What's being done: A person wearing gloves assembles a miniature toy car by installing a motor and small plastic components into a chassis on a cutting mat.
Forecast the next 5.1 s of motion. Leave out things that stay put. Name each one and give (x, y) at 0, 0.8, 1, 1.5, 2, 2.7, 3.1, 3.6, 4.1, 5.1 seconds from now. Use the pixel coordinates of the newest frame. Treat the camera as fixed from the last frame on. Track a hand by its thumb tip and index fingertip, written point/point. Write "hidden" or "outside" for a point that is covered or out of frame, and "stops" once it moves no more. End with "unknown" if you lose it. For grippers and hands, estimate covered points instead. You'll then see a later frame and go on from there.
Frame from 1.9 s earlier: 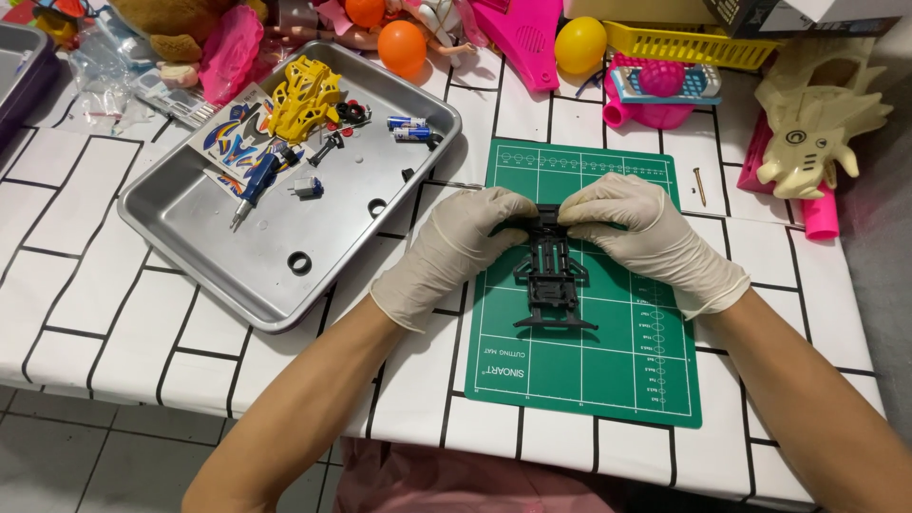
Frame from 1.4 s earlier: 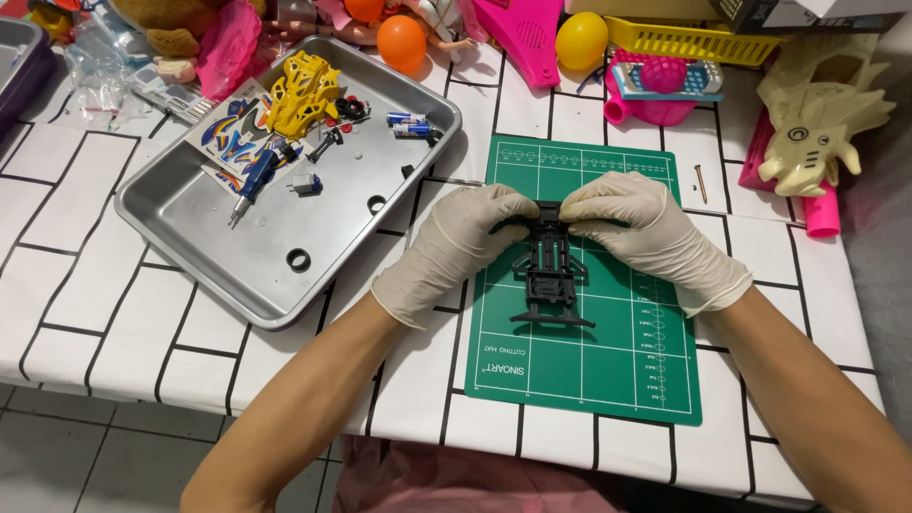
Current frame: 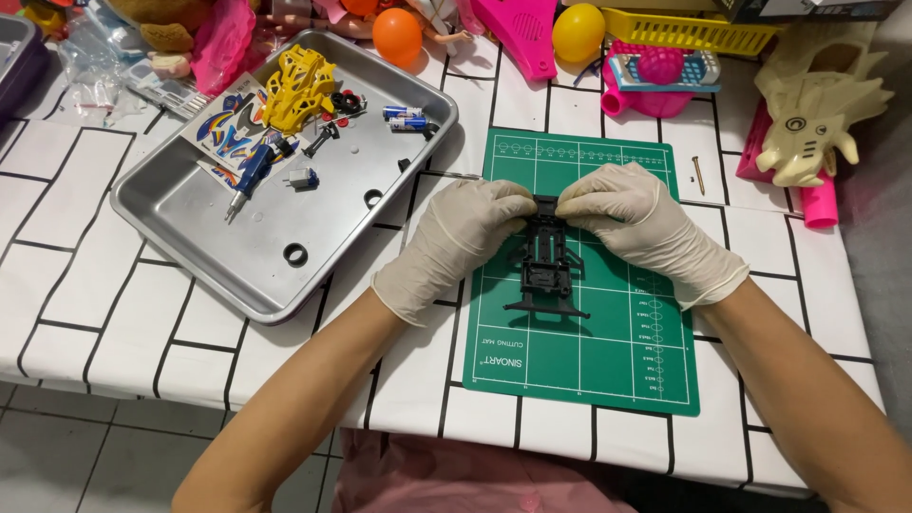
black toy car chassis: (546, 256) (548, 260) (549, 262) (548, 265) (546, 255) (547, 244) (546, 241) (547, 243) (545, 240) (544, 225)
left hand: (524, 221)/(535, 213) (522, 221)/(537, 197) (520, 225)/(534, 196) (520, 227)/(532, 193) (520, 213)/(529, 184) (523, 215)/(528, 177) (525, 211)/(529, 174) (525, 211)/(529, 180) stops
right hand: (564, 217)/(558, 214) (581, 190)/(572, 186) (576, 193)/(572, 184) (560, 217)/(556, 187) (561, 206)/(560, 183) (562, 198)/(560, 172) (561, 200)/(559, 171) (559, 201)/(556, 173) (559, 198)/(555, 172) (555, 204)/(559, 166)

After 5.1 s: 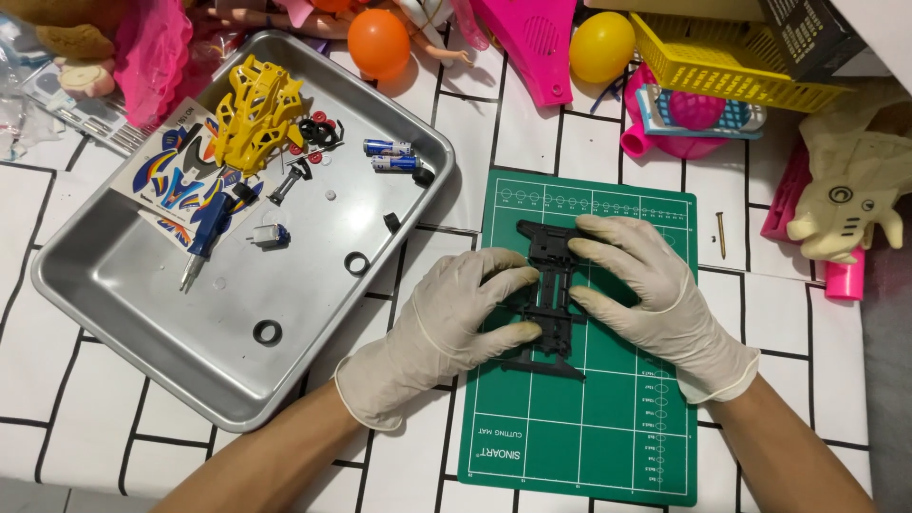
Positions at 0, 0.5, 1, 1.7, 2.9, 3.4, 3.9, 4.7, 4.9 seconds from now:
black toy car chassis: (549, 298) (549, 288) stops
small metal contact clip: hidden hidden hidden hidden (527, 292) (544, 297) (558, 302) stops
left hand: (541, 328)/(538, 270) (536, 320)/(537, 272) (533, 315)/(540, 276) (310, 152)/(317, 128) (518, 291)/(531, 284) (561, 323)/(575, 288) (543, 309)/(557, 285) (555, 368)/(559, 260) (538, 371)/(548, 268)
right hand: (565, 286)/(572, 243) (564, 290)/(570, 239) (569, 282)/(571, 236) (581, 275)/(579, 237) (600, 283)/(593, 262) (566, 326)/(569, 300) (563, 308)/(564, 306) stops

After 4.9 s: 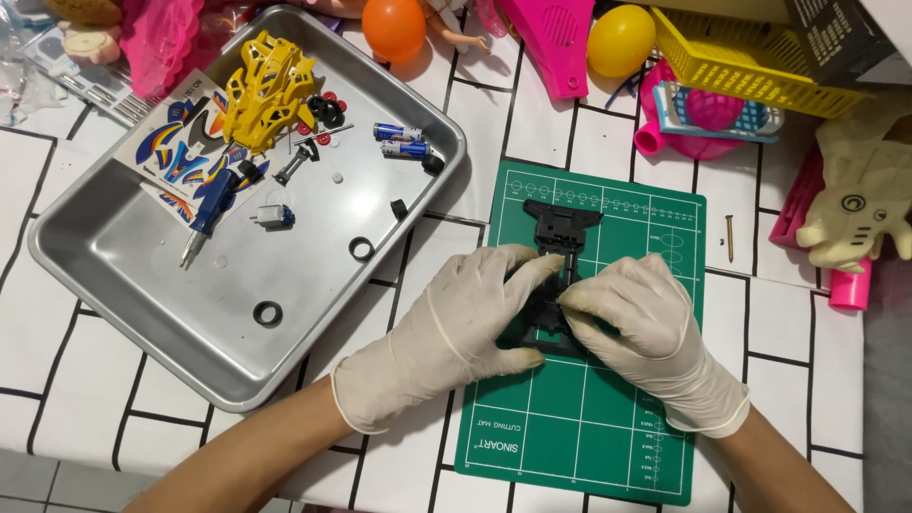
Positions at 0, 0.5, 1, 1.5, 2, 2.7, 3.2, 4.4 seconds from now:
left hand: (539, 365)/(555, 262) (537, 354)/(551, 259) (538, 356)/(551, 259) (538, 354)/(553, 256) (541, 353)/(554, 254) (540, 350)/(551, 251) (542, 347)/(551, 252) (562, 352)/(553, 248)
right hand: (568, 295)/(567, 302) (566, 299)/(563, 300) (549, 306)/(561, 275) (557, 315)/(555, 272) (576, 291)/(565, 268) (588, 292)/(565, 275) (588, 292)/(566, 280) (619, 255)/(604, 249)

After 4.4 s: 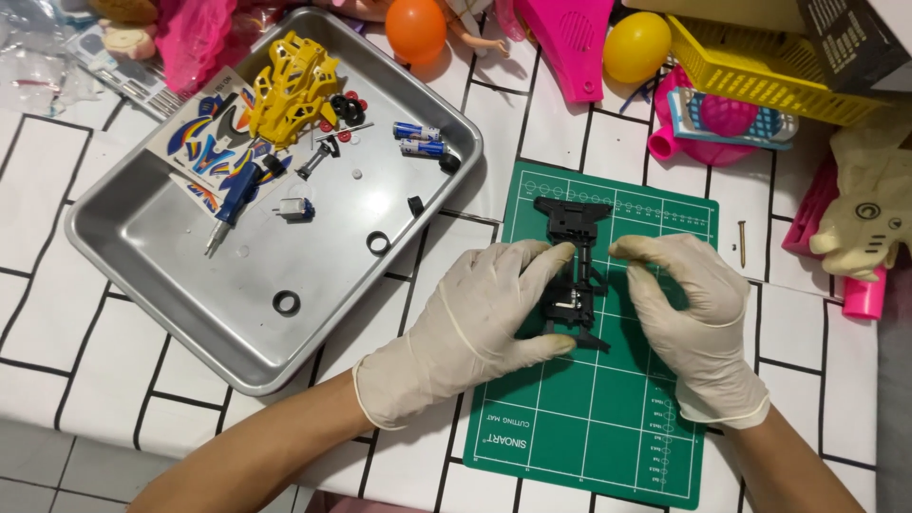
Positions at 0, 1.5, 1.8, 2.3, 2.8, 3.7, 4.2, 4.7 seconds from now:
yellow toy car body shell: (294, 88) (279, 65) (282, 60) hidden hidden (283, 71) stops
left hand: (574, 349)/(567, 247) (238, 81)/(246, 63) (237, 66)/(244, 42) (349, 87)/(338, 52) (359, 57)/(362, 63) (575, 311)/(578, 292) (572, 314)/(576, 298) (557, 297)/(558, 268)
right hand: (632, 255)/(617, 249) (621, 258)/(606, 251) (622, 259)/(607, 252) (623, 263)/(610, 258) (627, 262)/(611, 261) (586, 307)/(584, 329) (586, 297)/(596, 299) (581, 289)/(590, 258)

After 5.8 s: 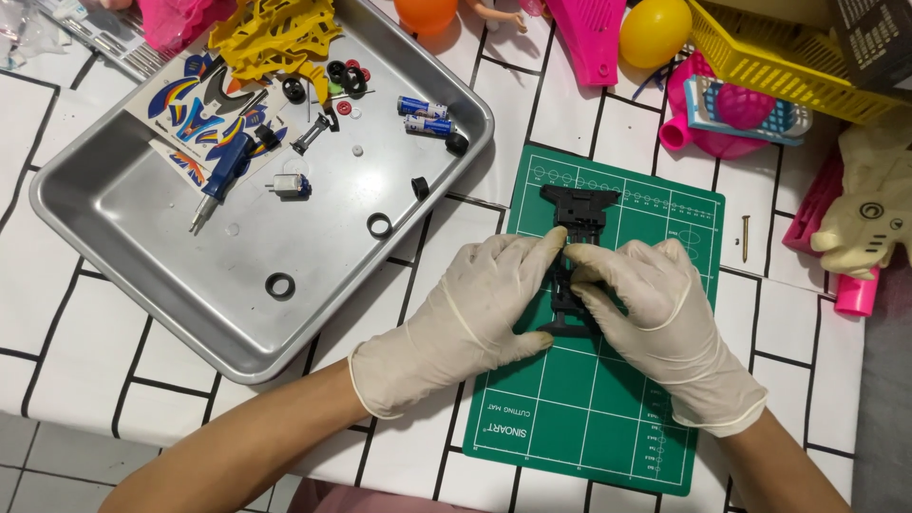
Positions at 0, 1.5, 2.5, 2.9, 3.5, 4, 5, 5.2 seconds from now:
left hand: (544, 339)/(559, 229) (544, 337)/(560, 226) (552, 336)/(559, 226) (550, 334)/(557, 230) (553, 331)/(566, 234) (555, 336)/(564, 235) (290, 61)/(288, 70) (262, 86)/(267, 66)
right hand: (581, 280)/(569, 252) (576, 276)/(569, 244) (598, 281)/(568, 245) (605, 281)/(573, 249) (612, 279)/(582, 259) (669, 267)/(665, 239) (658, 271)/(670, 263) (661, 271)/(675, 255)

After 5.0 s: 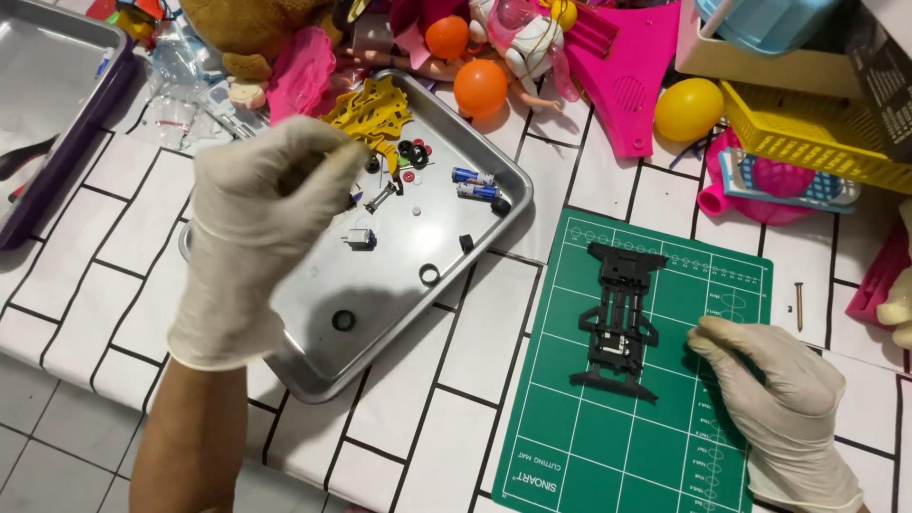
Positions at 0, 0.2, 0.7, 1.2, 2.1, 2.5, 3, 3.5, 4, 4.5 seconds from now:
left hand: (365, 152)/(364, 157) (346, 164)/(351, 149) (380, 201)/(410, 175) (369, 207)/(379, 180) (383, 213)/(397, 178) (381, 211)/(388, 169) (371, 200)/(366, 186) (400, 198)/(404, 167) (404, 210)/(407, 170) (393, 206)/(392, 182)
right hand: (692, 332)/(704, 324) (697, 332)/(712, 317) (706, 330)/(710, 306) (702, 326)/(703, 303) (699, 329)/(700, 306) (697, 326)/(699, 306) (693, 329)/(692, 312) stops

